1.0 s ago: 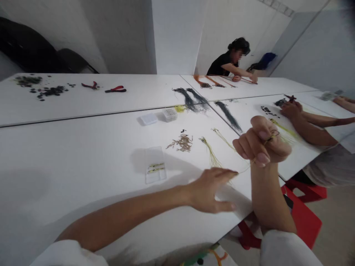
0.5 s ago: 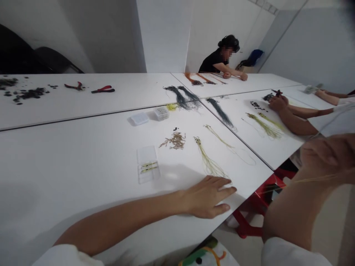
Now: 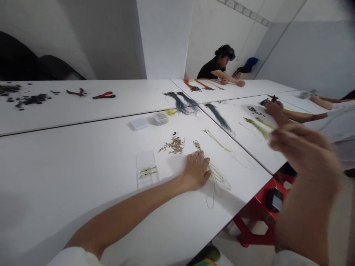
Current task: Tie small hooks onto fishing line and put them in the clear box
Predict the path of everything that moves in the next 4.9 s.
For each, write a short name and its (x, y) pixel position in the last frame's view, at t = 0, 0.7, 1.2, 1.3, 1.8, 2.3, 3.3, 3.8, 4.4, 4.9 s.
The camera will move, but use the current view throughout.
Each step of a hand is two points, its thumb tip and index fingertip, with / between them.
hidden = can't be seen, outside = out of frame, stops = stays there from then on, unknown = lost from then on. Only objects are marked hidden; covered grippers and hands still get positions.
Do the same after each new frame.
thin yellow-green fishing line with hook: (223, 180) (212, 176) hidden hidden hidden hidden hidden hidden hidden hidden
thin yellow-green fishing line: (222, 146) (221, 145) (220, 144) (222, 143) (215, 164) (186, 167) (181, 168) (179, 172) (178, 176) (179, 176)
left hand: (210, 171)/(209, 160) (193, 171)/(197, 165) (188, 167)/(193, 163) (189, 166)/(194, 162) (193, 141)/(197, 139) (186, 145)/(183, 158) (158, 151)/(162, 153) (161, 150)/(162, 153) (162, 157)/(165, 160) (170, 157)/(166, 164)
right hand: (276, 135)/(270, 135) (199, 141)/(200, 143) (206, 131)/(207, 134) (211, 128)/(211, 130) (211, 138)/(210, 140) (188, 150)/(190, 149) (183, 148)/(183, 147) (178, 151)/(179, 151) (175, 155)/(176, 155) (176, 152)/(176, 152)

